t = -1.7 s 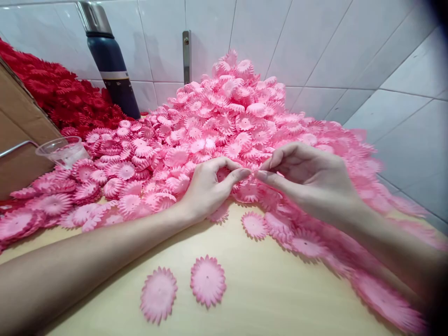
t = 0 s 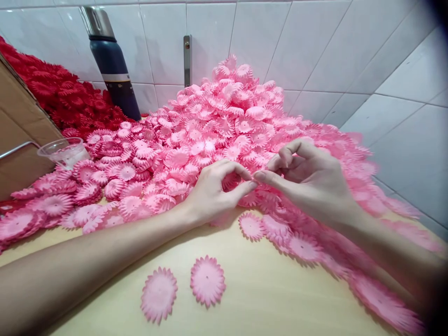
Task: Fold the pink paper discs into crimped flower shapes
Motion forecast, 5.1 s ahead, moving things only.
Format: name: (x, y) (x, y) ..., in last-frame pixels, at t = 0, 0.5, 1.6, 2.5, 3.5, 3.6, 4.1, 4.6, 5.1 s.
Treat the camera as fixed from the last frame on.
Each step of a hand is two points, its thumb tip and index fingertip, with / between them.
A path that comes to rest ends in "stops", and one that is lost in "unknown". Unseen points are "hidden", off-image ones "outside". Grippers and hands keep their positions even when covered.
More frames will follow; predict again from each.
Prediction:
small stack of pink paper flower discs: (253, 178) (250, 174) (244, 161) (262, 183) (253, 180) stops
left hand: (256, 182)/(251, 181) (245, 176)/(247, 184) (234, 160)/(236, 159) (262, 199)/(294, 159) (270, 207)/(263, 170) (268, 203)/(262, 174) (264, 194)/(259, 172) (267, 195)/(261, 176) (267, 194)/(260, 173)
right hand: (254, 179)/(287, 170) (250, 184)/(269, 171) (267, 167)/(283, 161) (257, 182)/(262, 171) (253, 185)/(262, 171) (253, 186)/(265, 173) (257, 182)/(256, 181) (257, 185)/(254, 182) (261, 173)/(255, 182)

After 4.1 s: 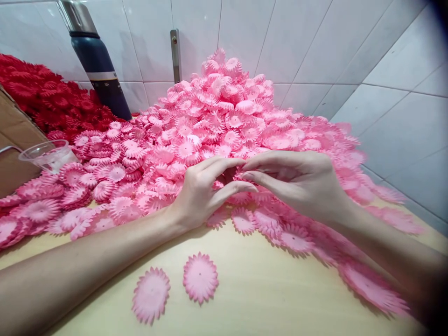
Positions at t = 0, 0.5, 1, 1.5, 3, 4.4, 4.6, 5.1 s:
small stack of pink paper flower discs: (240, 175) (242, 175) (243, 172) (245, 167) (244, 167) (252, 167) (248, 165) (241, 168)
left hand: (254, 188)/(249, 167) (257, 189)/(251, 170) (258, 188)/(250, 168) (239, 173)/(250, 170) (239, 178)/(247, 162) (238, 177)/(253, 176) (229, 177)/(250, 180) (234, 176)/(243, 169)
right hand: (247, 177)/(246, 176) (247, 180)/(244, 177) (251, 168)/(246, 177) (257, 163)/(250, 168) (245, 163)/(254, 164) (257, 161)/(265, 154) (253, 164)/(257, 154) (244, 167)/(253, 157)

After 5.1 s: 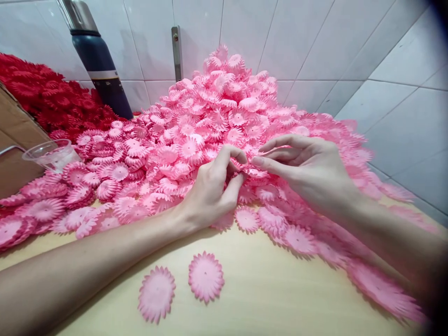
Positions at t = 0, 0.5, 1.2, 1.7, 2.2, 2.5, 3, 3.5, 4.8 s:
small stack of pink paper flower discs: (246, 166) (246, 167) (247, 163) (237, 159) (221, 154) (229, 149) (225, 154) (230, 156) (232, 144)
left hand: (239, 175)/(249, 168) (241, 172)/(248, 165) (249, 173)/(248, 166) (236, 165)/(235, 156) (225, 157)/(225, 152) (227, 165)/(223, 170) (230, 160)/(231, 147) (237, 165)/(235, 149) (236, 150)/(227, 140)
right hand: (249, 165)/(258, 155) (272, 137)/(268, 147) (251, 160)/(252, 157) (246, 163)/(241, 159) (231, 149)/(224, 163) (231, 157)/(231, 153) unknown

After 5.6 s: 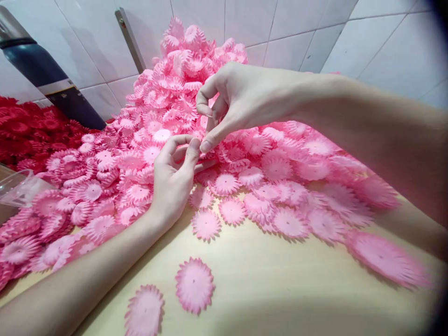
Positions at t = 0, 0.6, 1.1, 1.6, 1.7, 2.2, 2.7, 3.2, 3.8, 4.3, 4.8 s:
small stack of pink paper flower discs: (204, 140) (211, 148) (207, 148) (209, 146) (209, 145) (209, 147) (208, 146) (206, 147) (206, 146) (204, 143) (186, 138)
left hand: (201, 141)/(198, 146) (215, 147)/(209, 155) (213, 147)/(208, 154) (212, 146)/(206, 156) (210, 146)/(204, 159) (210, 147)/(206, 158) (208, 148)/(207, 152) (206, 145)/(206, 153) (206, 149)/(209, 155) (209, 145)/(202, 169) (186, 126)/(194, 144)
right hand: (205, 150)/(220, 121) (215, 148)/(224, 128) (214, 148)/(225, 130) (217, 141)/(227, 117) (210, 147)/(225, 120) (216, 143)/(224, 122) (216, 142)/(222, 124) (215, 142)/(220, 127) (218, 140)/(207, 130) (214, 144)/(210, 153) (183, 134)/(192, 137)

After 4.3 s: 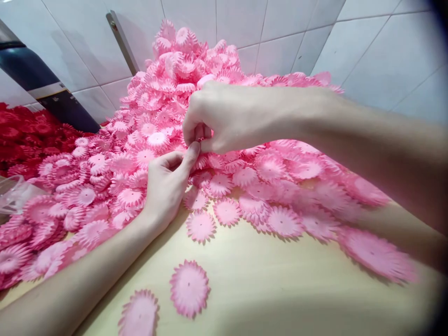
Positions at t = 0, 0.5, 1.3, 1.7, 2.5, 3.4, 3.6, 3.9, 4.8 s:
small stack of pink paper flower discs: (197, 146) (180, 142) (169, 143) (167, 146) (194, 143) (217, 155) (217, 155) (218, 158) (221, 168)
left hand: (202, 148)/(197, 171) (178, 130)/(187, 147) (165, 131)/(175, 151) (158, 136)/(173, 151) (204, 151)/(194, 141) (218, 169)/(219, 154) (222, 170)/(212, 147) (224, 173)/(213, 159) (219, 169)/(215, 171)
right hand: (208, 147)/(204, 156) (176, 138)/(185, 141) (165, 126)/(183, 137) (168, 2)/(173, 40) (197, 146)/(193, 142) (223, 167)/(224, 157) (225, 166)/(226, 153) (227, 168)/(228, 154) (231, 173)/(231, 174)

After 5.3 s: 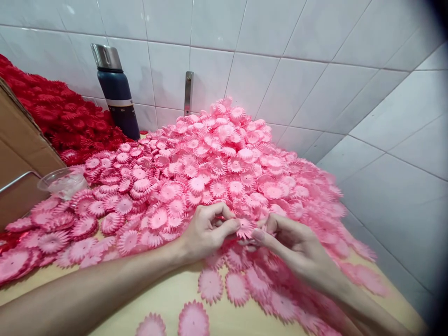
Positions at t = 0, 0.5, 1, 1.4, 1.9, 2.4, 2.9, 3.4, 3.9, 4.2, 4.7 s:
small stack of pink paper flower discs: (244, 228) (227, 207) (221, 198) (225, 199) (225, 199) (224, 193) (225, 194) (225, 196) (228, 195) (225, 195) (229, 199)
left hand: (245, 224)/(235, 232) (229, 203)/(217, 211) (236, 210)/(218, 206) (233, 207)/(225, 207) (225, 197)/(220, 195) (223, 195)/(220, 191) (225, 197)/(226, 188) (227, 198)/(227, 190) (227, 197)/(225, 191) (227, 199)/(225, 191) (228, 199)/(222, 193)
right hand: (250, 238)/(267, 247) (267, 205)/(273, 191) (226, 208)/(232, 217) (229, 203)/(232, 212) (232, 209)/(229, 211) (229, 205)/(229, 208) (228, 202)/(227, 207) (227, 200)/(228, 205) (235, 198)/(237, 202) (226, 200)/(227, 205) (227, 200)/(241, 203)

